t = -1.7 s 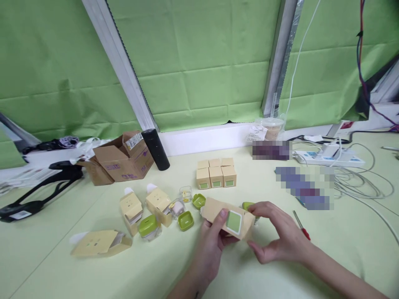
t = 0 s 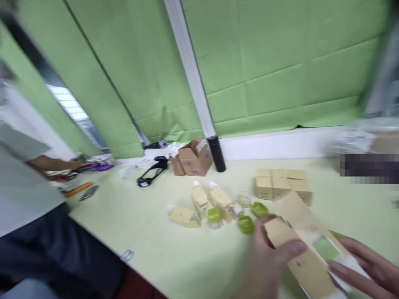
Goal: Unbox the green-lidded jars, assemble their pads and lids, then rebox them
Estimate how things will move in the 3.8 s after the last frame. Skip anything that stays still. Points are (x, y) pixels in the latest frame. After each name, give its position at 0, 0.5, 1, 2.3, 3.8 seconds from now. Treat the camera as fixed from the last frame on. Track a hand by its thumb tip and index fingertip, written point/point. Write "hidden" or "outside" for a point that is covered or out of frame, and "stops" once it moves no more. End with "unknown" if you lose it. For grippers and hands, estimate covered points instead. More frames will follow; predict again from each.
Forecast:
small tan carton with green label: (307, 248) (190, 245) (211, 211) stops
green-lidded clear jar: hidden hidden (347, 234) (337, 242) (332, 245)
left hand: (319, 250)/(279, 212) (173, 230)/(152, 235) unknown

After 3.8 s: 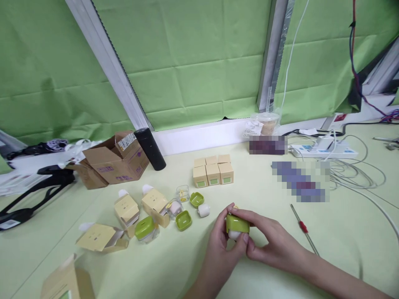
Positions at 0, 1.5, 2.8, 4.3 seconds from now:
green-lidded clear jar: (237, 226) (237, 221) (234, 229) (196, 246)
left hand: (245, 234)/(232, 205) (237, 222)/(237, 211) (243, 232)/(238, 224) (195, 265)/(193, 228)
right hand: (251, 238)/(233, 212) (242, 221)/(234, 206) (242, 251)/(230, 215) (232, 210)/(223, 188)

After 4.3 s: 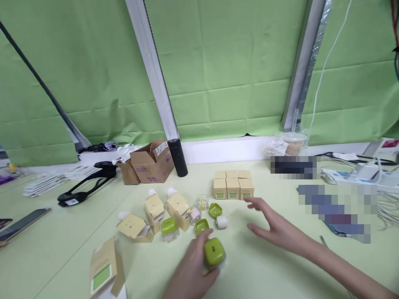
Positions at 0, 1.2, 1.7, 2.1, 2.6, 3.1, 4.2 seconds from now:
green-lidded clear jar: (214, 252) (185, 233) stops
small tan carton with green label: (247, 189) (255, 230) (247, 226) (256, 230) (260, 210) (248, 201) (246, 216)
green-lidded clear jar: hidden hidden hidden hidden (273, 214) (269, 222) (273, 213)
left hand: (212, 269)/(212, 234) (259, 249)/(248, 211) (235, 234)/(248, 224) (244, 239)/(256, 219) (254, 220)/(276, 229) (240, 215)/(258, 214) (248, 218)/(232, 201)
right hand: (252, 224)/(245, 200) (271, 241)/(273, 226) (263, 248)/(251, 228) (266, 234)/(261, 221) (276, 217)/(272, 215) (266, 224)/(264, 215) (266, 229)/(263, 220)

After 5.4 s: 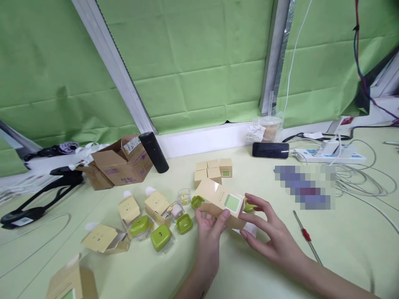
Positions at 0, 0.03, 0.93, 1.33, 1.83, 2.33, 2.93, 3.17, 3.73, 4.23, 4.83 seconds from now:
small tan carton with green label: (221, 202) (221, 202) (261, 191) (259, 189) stops
green-lidded clear jar: (249, 205) (249, 205) (249, 205) (239, 228) (242, 222) (237, 218) (240, 224) (240, 225) (238, 229) (239, 235) (247, 206)
left hand: (226, 209)/(211, 201) (225, 209)/(209, 201) (241, 227)/(232, 213) (248, 240)/(238, 214) (251, 235)/(241, 208) (243, 233)/(236, 204) (254, 235)/(245, 210) (254, 233)/(247, 211) (250, 236)/(234, 210) (251, 258)/(233, 210) (239, 227)/(232, 206)
right hand: (245, 228)/(238, 219) (245, 229)/(238, 217) (266, 187)/(263, 179) (244, 218)/(240, 220) (253, 208)/(246, 210) (248, 230)/(240, 212) (255, 232)/(242, 215) (255, 230)/(242, 215) (254, 239)/(237, 219) (257, 246)/(238, 223) (252, 212)/(249, 198)

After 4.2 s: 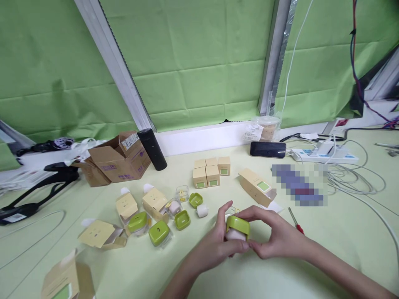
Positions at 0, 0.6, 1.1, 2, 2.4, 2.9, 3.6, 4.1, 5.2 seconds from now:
green-lidded clear jar: (238, 228) (246, 200) (237, 212) (236, 220) (236, 220) (234, 216) (233, 214) (231, 218) (238, 222)
left hand: (248, 252)/(231, 206) (236, 222)/(230, 202) (244, 221)/(232, 200) (244, 224)/(242, 219) (240, 223)/(242, 217) (234, 222)/(234, 217) (236, 231)/(224, 206) (236, 231)/(227, 211) (239, 235)/(233, 211)
right hand: (254, 240)/(236, 218) (250, 208)/(247, 195) (246, 215)/(242, 198) (244, 217)/(241, 220) (244, 222)/(239, 223) (246, 217)/(240, 198) (241, 220)/(235, 201) (241, 223)/(232, 209) (245, 207)/(238, 198)

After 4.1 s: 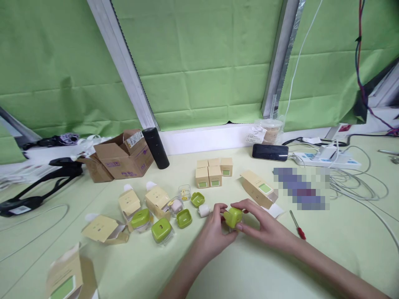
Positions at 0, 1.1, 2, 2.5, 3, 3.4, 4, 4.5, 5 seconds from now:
small tan carton with green label: (259, 189) (259, 189) (261, 155) (162, 180) stops
green-lidded clear jar: (233, 218) (240, 222) (250, 181) stops
small tan carton with green label: (215, 177) (215, 177) (215, 177) (215, 177) (217, 180) (236, 215) (226, 213) (230, 203) (230, 183)
left hand: (237, 231)/(229, 211) (240, 235)/(234, 211) (262, 208)/(235, 180) (257, 260)/(242, 210) (245, 234)/(243, 216) (242, 231)/(230, 201) (225, 225)/(233, 204) (230, 223)/(252, 219) (229, 199)/(243, 183)
right hand: (242, 223)/(234, 209) (247, 207)/(240, 198) (259, 166)/(263, 157) (164, 177)/(166, 171) (215, 184)/(213, 176) (242, 223)/(232, 202) (247, 223)/(238, 221) (249, 207)/(238, 202) (262, 190)/(253, 194)

